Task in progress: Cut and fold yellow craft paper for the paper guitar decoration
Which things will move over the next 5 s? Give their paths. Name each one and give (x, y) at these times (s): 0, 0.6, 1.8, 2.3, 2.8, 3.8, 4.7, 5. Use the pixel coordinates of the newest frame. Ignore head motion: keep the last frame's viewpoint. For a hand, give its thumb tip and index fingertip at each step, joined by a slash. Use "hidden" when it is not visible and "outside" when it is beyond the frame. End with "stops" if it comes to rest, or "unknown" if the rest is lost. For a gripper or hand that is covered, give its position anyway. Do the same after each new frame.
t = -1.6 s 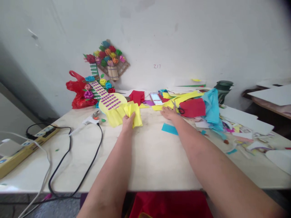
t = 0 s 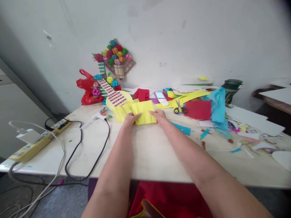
large yellow crepe paper piece: (145, 113) (149, 113) (145, 118) (144, 118) (144, 116) (148, 125) (148, 121) (148, 122)
small yellow crepe paper piece: hidden (137, 109) (83, 128) (68, 135) stops
blue paper strip: (181, 129) (181, 129) (181, 129) (181, 129) (181, 129) (181, 129) (189, 123) (196, 123)
left hand: (141, 114)/(140, 113) (137, 111)/(136, 115) (82, 128)/(77, 126) (112, 107)/(109, 105) (138, 109)/(140, 111) (143, 120)/(140, 122) (141, 116)/(138, 118) (142, 116)/(140, 118)
right hand: (149, 111)/(154, 115) (154, 109)/(153, 112) (151, 114)/(151, 116) (150, 114)/(151, 116) (151, 111)/(152, 112) (150, 116)/(151, 119) (163, 110)/(165, 114) (163, 105)/(163, 111)

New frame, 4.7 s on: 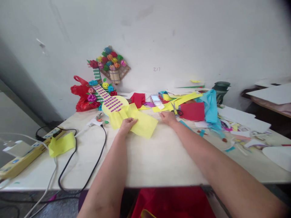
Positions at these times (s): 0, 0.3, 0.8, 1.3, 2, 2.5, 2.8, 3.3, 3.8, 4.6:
blue paper strip: (185, 125) (191, 125) (193, 130) stops
right hand: (159, 114)/(162, 117) (159, 109)/(160, 114) (147, 121)/(149, 123) (147, 123)/(147, 124) (147, 121)/(147, 123) (147, 121)/(147, 122) (146, 124)/(147, 124) (147, 122)/(145, 120) (149, 122)/(145, 119) (146, 120)/(146, 121)

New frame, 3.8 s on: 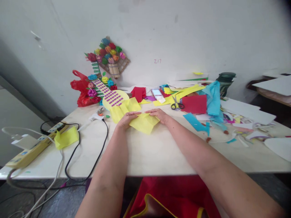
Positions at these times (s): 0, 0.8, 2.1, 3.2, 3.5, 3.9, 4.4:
large yellow crepe paper piece: (145, 123) (144, 124) (145, 123) (144, 124) (144, 122) (144, 117) (144, 117)
left hand: (138, 116)/(140, 113) (138, 115)/(141, 115) (139, 115)/(138, 117) (143, 115)/(139, 119) (143, 114)/(139, 116) (141, 109)/(138, 112) (141, 109)/(139, 113)
right hand: (149, 115)/(145, 112) (147, 114)/(147, 114) (146, 114)/(147, 114) (146, 114)/(148, 115) (147, 108)/(146, 112) (145, 112)/(144, 110) (144, 115)/(144, 111)

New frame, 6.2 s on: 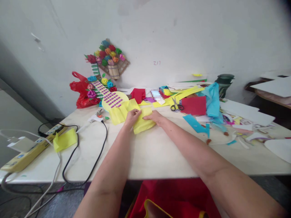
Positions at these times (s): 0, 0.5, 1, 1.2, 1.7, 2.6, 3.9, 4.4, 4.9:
right hand: (143, 118)/(144, 115) (144, 115)/(143, 113) (146, 112)/(145, 112) (146, 112)/(144, 111) (146, 112)/(144, 108) (148, 115)/(143, 114) (144, 116)/(147, 117) stops

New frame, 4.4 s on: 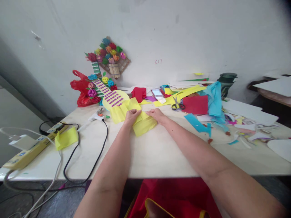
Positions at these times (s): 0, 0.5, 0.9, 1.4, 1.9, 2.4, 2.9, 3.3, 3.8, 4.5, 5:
right hand: (145, 112)/(148, 115) (144, 114)/(146, 116) (144, 114)/(146, 116) (144, 114)/(145, 116) (146, 113)/(147, 116) (145, 113)/(148, 116) (146, 113)/(147, 116) (145, 115)/(146, 117) (146, 114)/(147, 116) (145, 119)/(148, 118) (144, 120)/(147, 119)

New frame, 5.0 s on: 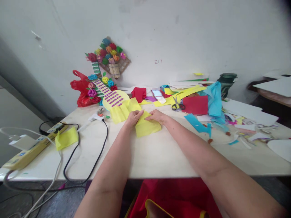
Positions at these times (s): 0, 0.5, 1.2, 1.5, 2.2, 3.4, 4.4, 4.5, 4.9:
large yellow crepe paper piece: (147, 125) (148, 123) (148, 125) (147, 127) (147, 129) (145, 118) stops
left hand: (144, 110)/(141, 117) (143, 118)/(139, 121) (143, 116)/(141, 119) (145, 114)/(142, 117) (147, 113)/(143, 117) (139, 107)/(136, 114) (139, 108)/(138, 112) stops
right hand: (144, 120)/(147, 119) (146, 118)/(148, 118) (145, 119)/(147, 118) (144, 122)/(146, 121) (143, 123)/(147, 120) (148, 108)/(148, 111) (148, 110)/(149, 112) (147, 111)/(147, 112) (146, 113)/(145, 111)

